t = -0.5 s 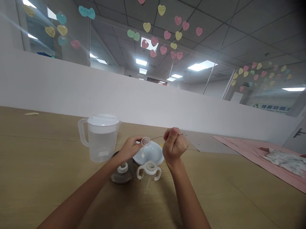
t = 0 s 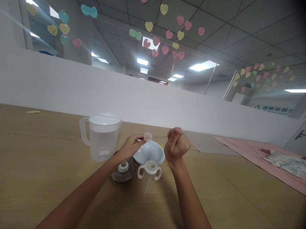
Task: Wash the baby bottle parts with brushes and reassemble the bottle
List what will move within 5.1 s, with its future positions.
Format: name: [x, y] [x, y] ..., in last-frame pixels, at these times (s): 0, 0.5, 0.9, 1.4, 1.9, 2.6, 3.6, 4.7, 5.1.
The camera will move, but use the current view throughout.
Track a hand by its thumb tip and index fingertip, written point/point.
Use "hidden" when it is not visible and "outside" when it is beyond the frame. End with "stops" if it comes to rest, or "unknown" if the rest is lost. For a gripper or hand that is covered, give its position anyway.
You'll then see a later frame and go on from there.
thin wire straw brush: [164, 137] [159, 139] [158, 139] hidden hidden [192, 132] hidden [142, 155] [142, 155]
clear bottle straw with round disc: [147, 137] [147, 137] [148, 138] [148, 138] [145, 136] [146, 135] [147, 136] [155, 146] [151, 156]
left hand: [149, 139]/[151, 142] [148, 139]/[150, 141] [149, 140]/[151, 141] [152, 139]/[150, 146] [151, 137]/[149, 145] [146, 138]/[148, 140] [149, 141]/[149, 139] [125, 163]/[126, 160] [123, 165]/[126, 164]
right hand: [174, 131]/[168, 139] [168, 135]/[161, 141] [166, 135]/[159, 142] [156, 132]/[150, 140] [150, 132]/[143, 125] [214, 121]/[195, 123] [148, 139]/[145, 136] [156, 149]/[153, 146] [155, 160]/[151, 158]

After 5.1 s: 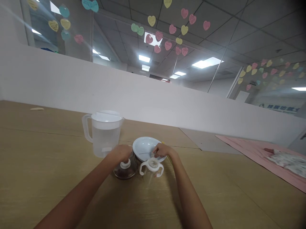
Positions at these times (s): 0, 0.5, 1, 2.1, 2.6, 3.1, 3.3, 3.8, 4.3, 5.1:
clear bottle straw with round disc: [153, 153] [148, 150] [156, 131] [154, 148] [153, 163] [153, 163] [153, 163] [153, 163] [153, 163] hidden
white bottle collar with nipple: [125, 164] [125, 164] [125, 164] [124, 156] [141, 138] [149, 139] [154, 141] [161, 145] [156, 145] [167, 141]
left hand: [125, 161]/[128, 161] [125, 162]/[129, 160] [125, 161]/[128, 159] [124, 152]/[125, 153] [139, 136]/[139, 138] [147, 140]/[147, 140] [150, 139]/[150, 141] [156, 143]/[155, 143] [153, 146]/[151, 143] unknown
right hand: [156, 157]/[152, 155] [150, 155]/[148, 153] [156, 134]/[154, 133] [157, 155]/[151, 150] [150, 160]/[149, 144] [144, 146]/[143, 127] [147, 150]/[141, 133] [154, 158]/[146, 137] [149, 153]/[150, 149] [162, 134]/[169, 142]

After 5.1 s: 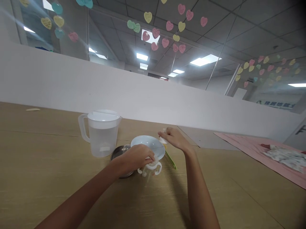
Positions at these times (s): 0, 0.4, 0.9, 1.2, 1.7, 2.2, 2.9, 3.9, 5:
white bottle collar with nipple: [164, 139] [161, 146] [160, 154] [158, 155] [153, 160] [151, 162] stops
right hand: [160, 133]/[166, 140] [158, 143]/[159, 140] [162, 151]/[157, 150] [160, 152]/[155, 153] [156, 156]/[151, 157] [154, 156]/[150, 159] [151, 155]/[149, 151] [148, 156]/[146, 149] [145, 157]/[146, 146]

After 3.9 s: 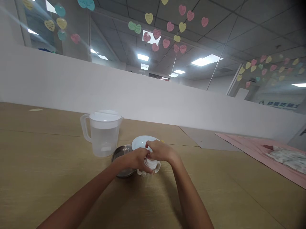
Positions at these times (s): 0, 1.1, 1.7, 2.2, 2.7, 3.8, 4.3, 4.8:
clear dome bottle cap: [127, 149] [126, 150] [152, 147] [152, 152] stops
left hand: [152, 174]/[150, 164] [125, 147]/[128, 145] [152, 151]/[158, 144] [151, 158]/[154, 152] [150, 159]/[155, 153] [150, 158]/[153, 157] [150, 160]/[152, 151] [150, 173]/[152, 156]
right hand: [149, 156]/[147, 149] [146, 157]/[147, 146] [154, 157]/[149, 138] [155, 164]/[150, 152] [154, 165]/[150, 153] [152, 164]/[150, 152] [153, 165]/[152, 154] [154, 164]/[153, 157]

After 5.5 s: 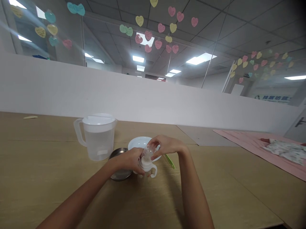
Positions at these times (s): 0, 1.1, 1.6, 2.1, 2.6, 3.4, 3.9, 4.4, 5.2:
clear bottle straw with round disc: hidden hidden hidden hidden hidden [145, 162] [146, 133] hidden hidden
white bottle collar with nipple: [146, 163] [146, 161] [144, 160] [143, 162] [145, 162] [151, 140] [161, 126] [161, 127] [140, 134]
left hand: [146, 176]/[148, 161] [144, 175]/[144, 163] [142, 174]/[146, 163] [141, 175]/[144, 164] [142, 175]/[146, 165] [143, 172]/[149, 153] [143, 139]/[146, 140] unknown
right hand: [152, 160]/[148, 151] [149, 155]/[150, 154] [145, 166]/[147, 158] [144, 169]/[144, 160] [146, 155]/[146, 155] [155, 134]/[152, 130] [167, 121]/[167, 119] [167, 122]/[166, 121] [142, 128]/[144, 127]

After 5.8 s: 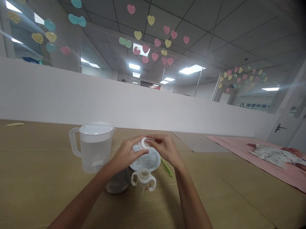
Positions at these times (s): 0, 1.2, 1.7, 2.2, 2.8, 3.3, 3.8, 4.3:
translucent plastic pitcher: [96, 148] [96, 148] [96, 148] [104, 143] [113, 138] [118, 136] stops
white bottle collar with nipple: [144, 144] [143, 166] [140, 165] stops
left hand: [149, 150]/[149, 137] [138, 164]/[139, 158] [96, 124]/[86, 119] unknown
right hand: [147, 141]/[144, 137] [151, 159]/[150, 153] [171, 150]/[169, 155] [170, 156]/[168, 159] [170, 156]/[169, 160] [169, 158]/[168, 162] [167, 162]/[167, 166] [166, 162]/[167, 167]

